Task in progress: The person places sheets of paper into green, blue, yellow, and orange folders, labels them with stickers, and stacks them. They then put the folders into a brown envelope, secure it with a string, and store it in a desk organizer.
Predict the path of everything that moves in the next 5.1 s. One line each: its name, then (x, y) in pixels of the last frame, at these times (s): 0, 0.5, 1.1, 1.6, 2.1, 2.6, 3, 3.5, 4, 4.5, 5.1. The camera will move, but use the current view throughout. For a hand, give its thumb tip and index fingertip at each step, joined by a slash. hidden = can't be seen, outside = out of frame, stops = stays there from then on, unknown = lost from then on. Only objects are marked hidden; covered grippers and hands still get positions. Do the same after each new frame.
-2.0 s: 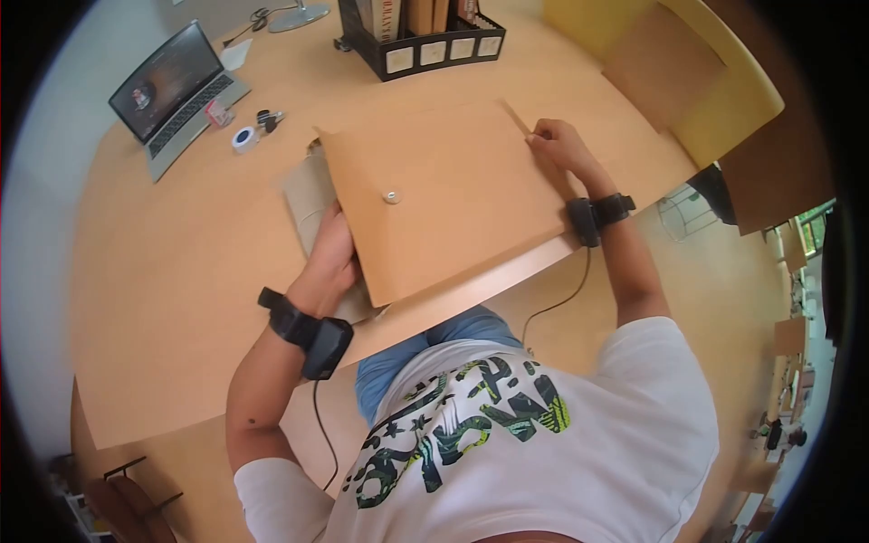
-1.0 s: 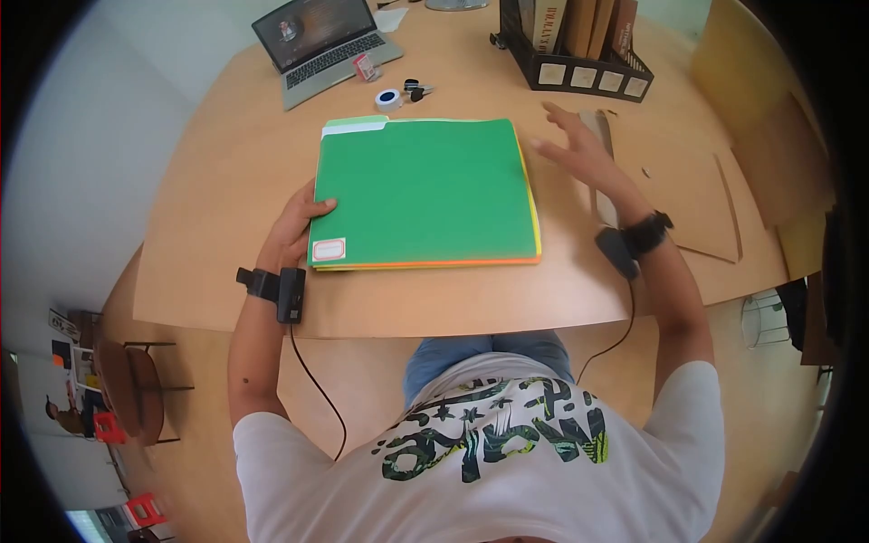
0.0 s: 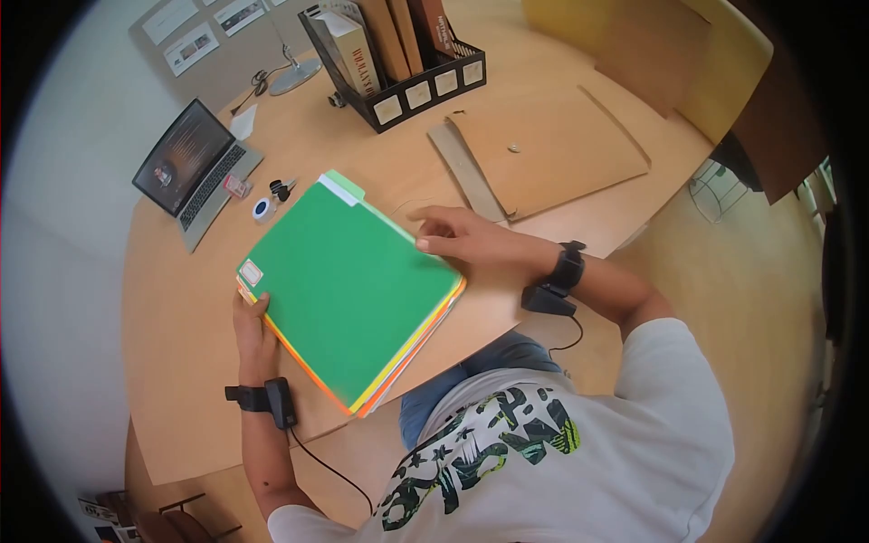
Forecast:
brown string-tie envelope: (543, 152) (541, 138) (498, 58) (522, 53) outside outside outside outside outside stops
green-topped bunch of folders: (350, 292) (333, 283) stops
brown string-tie envelope: (406, 37) (406, 37) (406, 37) (406, 37) (406, 37) (406, 37) (406, 37) (406, 37) (406, 37) outside outside
left hand: (266, 294)/(255, 273) (283, 249)/(250, 212) (447, 166)/(406, 131) (425, 161)/(414, 145) (425, 175)/(415, 154) stops
right hand: (422, 255)/(413, 225) (584, 183)/(580, 178) (614, 63)/(610, 68) (596, 105)/(589, 99) outside (443, 6)/(443, 0) (439, 11)/(439, 8) (444, 33)/(449, 34) (443, 31)/(457, 24) (399, 16)/(404, 14) outside

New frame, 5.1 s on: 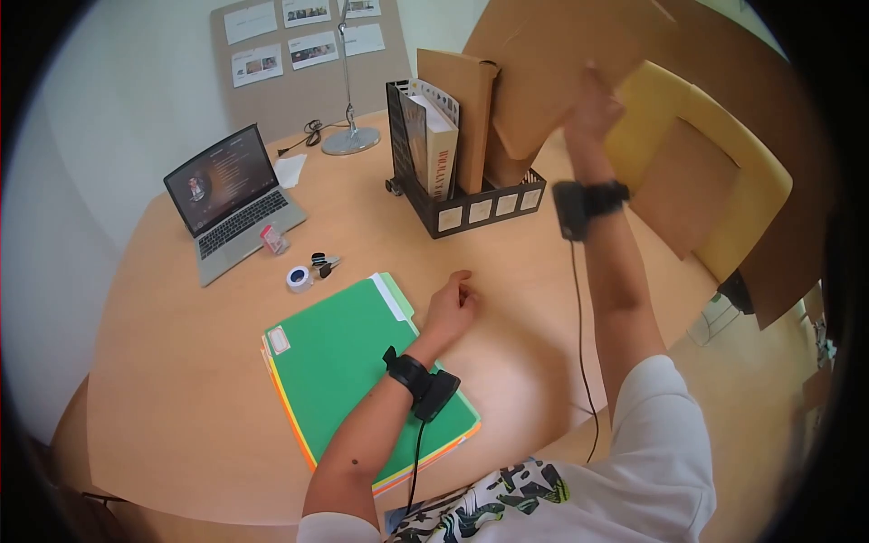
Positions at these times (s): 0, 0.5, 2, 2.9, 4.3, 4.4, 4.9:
brown string-tie envelope: (563, 68) (524, 350) (542, 350) (568, 268) (606, 285) stops
orange-topped bunch of folders: hidden hidden hidden (388, 332) (386, 369) (385, 374) (394, 386)
left hand: (473, 296)/(468, 275) (403, 236)/(406, 232) (482, 340)/(493, 343) (322, 374)/(317, 332) (307, 404)/(287, 378) (310, 407)/(289, 377) (320, 423)/(309, 385)
right hand: (591, 65)/(589, 61) (613, 362)/(600, 345) (579, 389)/(586, 368) (646, 277)/(645, 283) (465, 402)/(450, 388) (461, 405)/(449, 392) (511, 368)/(499, 341)

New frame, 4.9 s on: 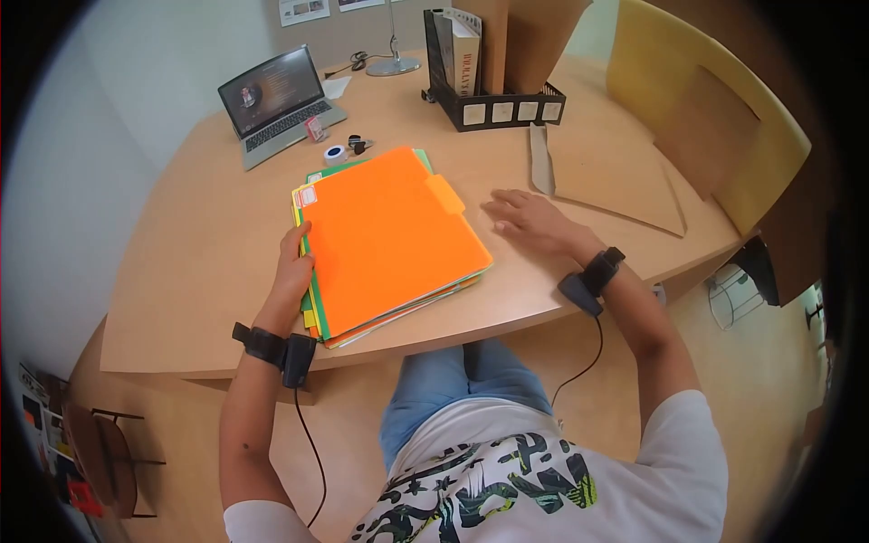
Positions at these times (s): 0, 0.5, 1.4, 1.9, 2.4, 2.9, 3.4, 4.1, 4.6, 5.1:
brown string-tie envelope: (608, 176) (616, 175) (665, 127) (637, 75) (550, 16) (529, 29) (527, 32) (520, 35) (506, 68) (506, 68)
brown envelope with two stickers: (492, 43) (492, 43) (492, 43) (492, 43) (492, 43) (492, 43) (492, 43) (492, 43) (492, 43) (493, 26)
left hand: (314, 257)/(312, 223) (315, 258)/(315, 226) (313, 259)/(315, 227) (313, 207)/(299, 180) (408, 193)/(409, 165) (411, 193)/(414, 171) stops
right hand: (501, 227)/(492, 203) (632, 216)/(630, 195) (724, 168)/(724, 165) (697, 94)/(700, 90) (582, 26)/(589, 20) (537, 43)/(541, 47) (531, 61)/(537, 72) (532, 84)/(539, 83) (528, 65)/(545, 73) (499, 38)/(505, 40)

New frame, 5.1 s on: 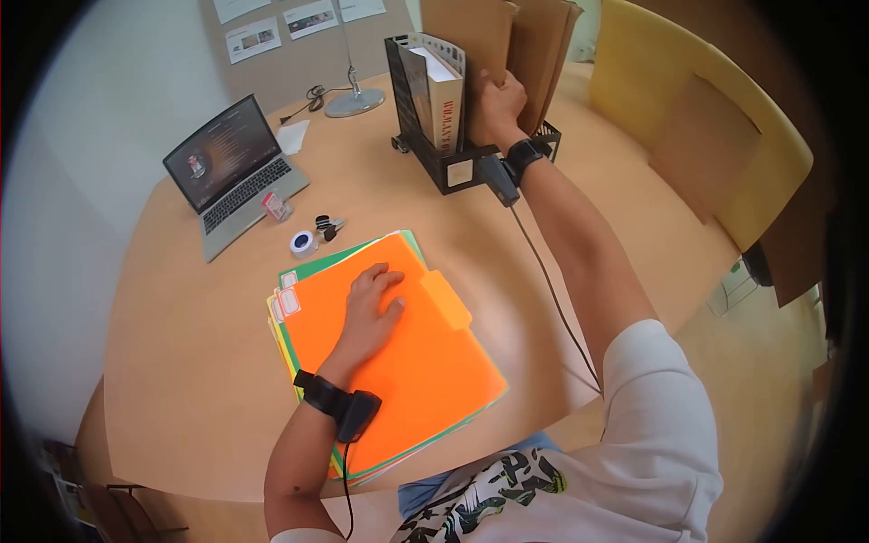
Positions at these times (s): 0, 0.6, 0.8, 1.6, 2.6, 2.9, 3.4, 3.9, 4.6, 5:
green-topped bunch of folders: (310, 267) (310, 267) (310, 267) (310, 267) (310, 267) (310, 267) (310, 267) (310, 267) (310, 267) (429, 442)
orange-topped bunch of folders: (387, 353) (387, 353) (387, 353) (387, 353) (387, 353) (387, 353) (387, 353) (387, 353) (387, 353) (425, 443)
brown envelope with two stickers: (475, 57) (642, 128) (539, 324) (525, 366) (505, 344) (589, 249) (600, 265) stops
yellow-topped bunch of folders: hidden hidden hidden (487, 363) (417, 357) (395, 347) (410, 364) (463, 423) (378, 342) (389, 351)
left hand: (400, 303)/(399, 278) (394, 294)/(392, 272) (377, 278)/(380, 261) (486, 406)/(485, 387) (452, 412)/(433, 366) (324, 408)/(320, 367) (302, 453)/(294, 391) (305, 449)/(338, 410) (297, 355)/(283, 329) (305, 384)/(293, 349)
right hand: (482, 71)/(489, 72) (707, 189)/(711, 171) (632, 341)/(635, 324) (576, 394)/(576, 385) (615, 281)/(599, 286) (652, 244)/(642, 247) (571, 241)/(544, 222) (571, 379)/(536, 355) (453, 372)/(444, 337) (467, 358)/(450, 323)

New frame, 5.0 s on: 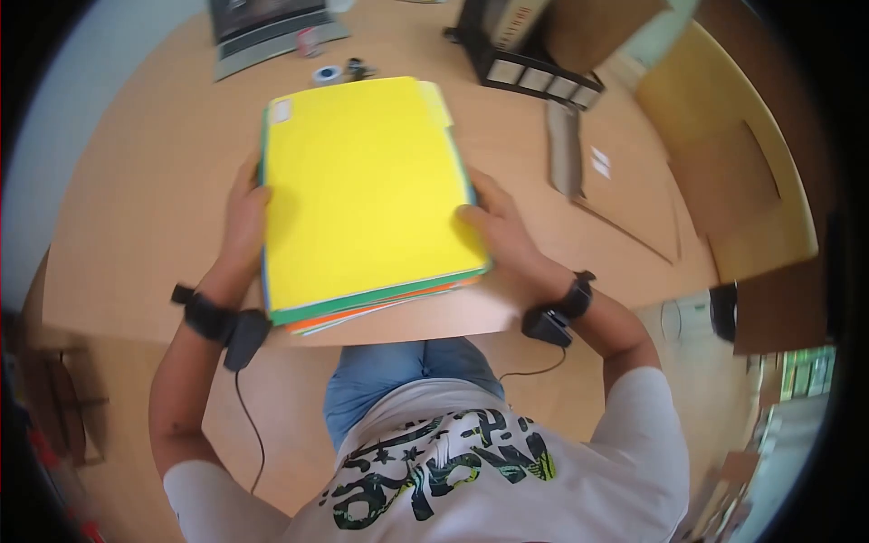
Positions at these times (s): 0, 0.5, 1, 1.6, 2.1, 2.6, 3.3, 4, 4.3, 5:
green-topped bunch of folders: (380, 312) (398, 305) stops
orange-topped bunch of folders: (380, 303) (400, 294) stops
brown envelope with two stickers: (618, 179) (620, 180) (657, 166) (673, 113) (669, 86) (638, 30) outside outside outside outside
left hand: (270, 191)/(271, 155) (226, 72)/(231, 51) (418, 98)/(412, 75) (601, 147)/(602, 123) (562, 91)/(552, 97) (430, 114)/(436, 117) (434, 122)/(440, 127) (440, 123)/(445, 128) (439, 124)/(445, 129) (411, 103)/(419, 89)
right hand: (460, 213)/(452, 174) (640, 243)/(640, 220) (724, 224)/(720, 220) (702, 174)/(705, 176) (692, 177)/(677, 155) (663, 53)/(656, 52) (568, 30)/(569, 27) (542, 44)/(557, 56) (547, 59)/(560, 68) (504, 126)/(495, 142)

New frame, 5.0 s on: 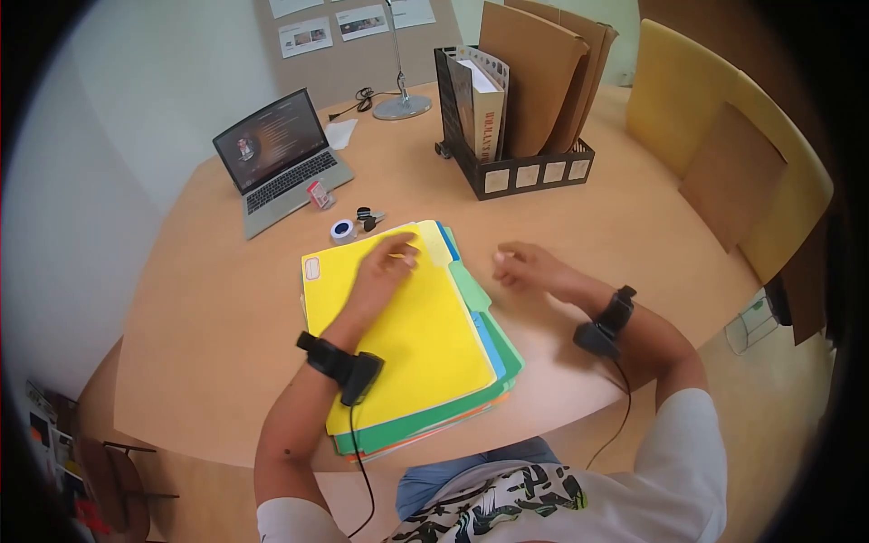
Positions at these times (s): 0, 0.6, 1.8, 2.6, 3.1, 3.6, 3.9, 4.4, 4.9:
green-topped bunch of folders: (434, 434) (439, 435) (494, 531) hidden hidden hidden hidden hidden hidden
orange-topped bunch of folders: (432, 428) (435, 429) (490, 526) hidden hidden hidden hidden hidden hidden
yellow-topped bunch of folders: (401, 329) (398, 330) (444, 408) (423, 259) (431, 291) (443, 284) (428, 268) (431, 264) (435, 240)
left hand: (409, 259)/(415, 240) (326, 350)/(322, 337) (383, 460)/(397, 434) (372, 340)/(347, 284) (332, 297)/(173, 187) (336, 216)/(318, 193) (143, 231)/(186, 151) (313, 303)/(271, 236) (395, 303)/(365, 277)
right hand: (497, 253)/(498, 262) (454, 315)/(460, 302) (491, 370)/(503, 338) (529, 263)/(514, 220) (574, 244)/(545, 169) (557, 246)/(533, 176) (544, 242)/(525, 176) (534, 245)/(535, 177) (512, 267)/(509, 233)

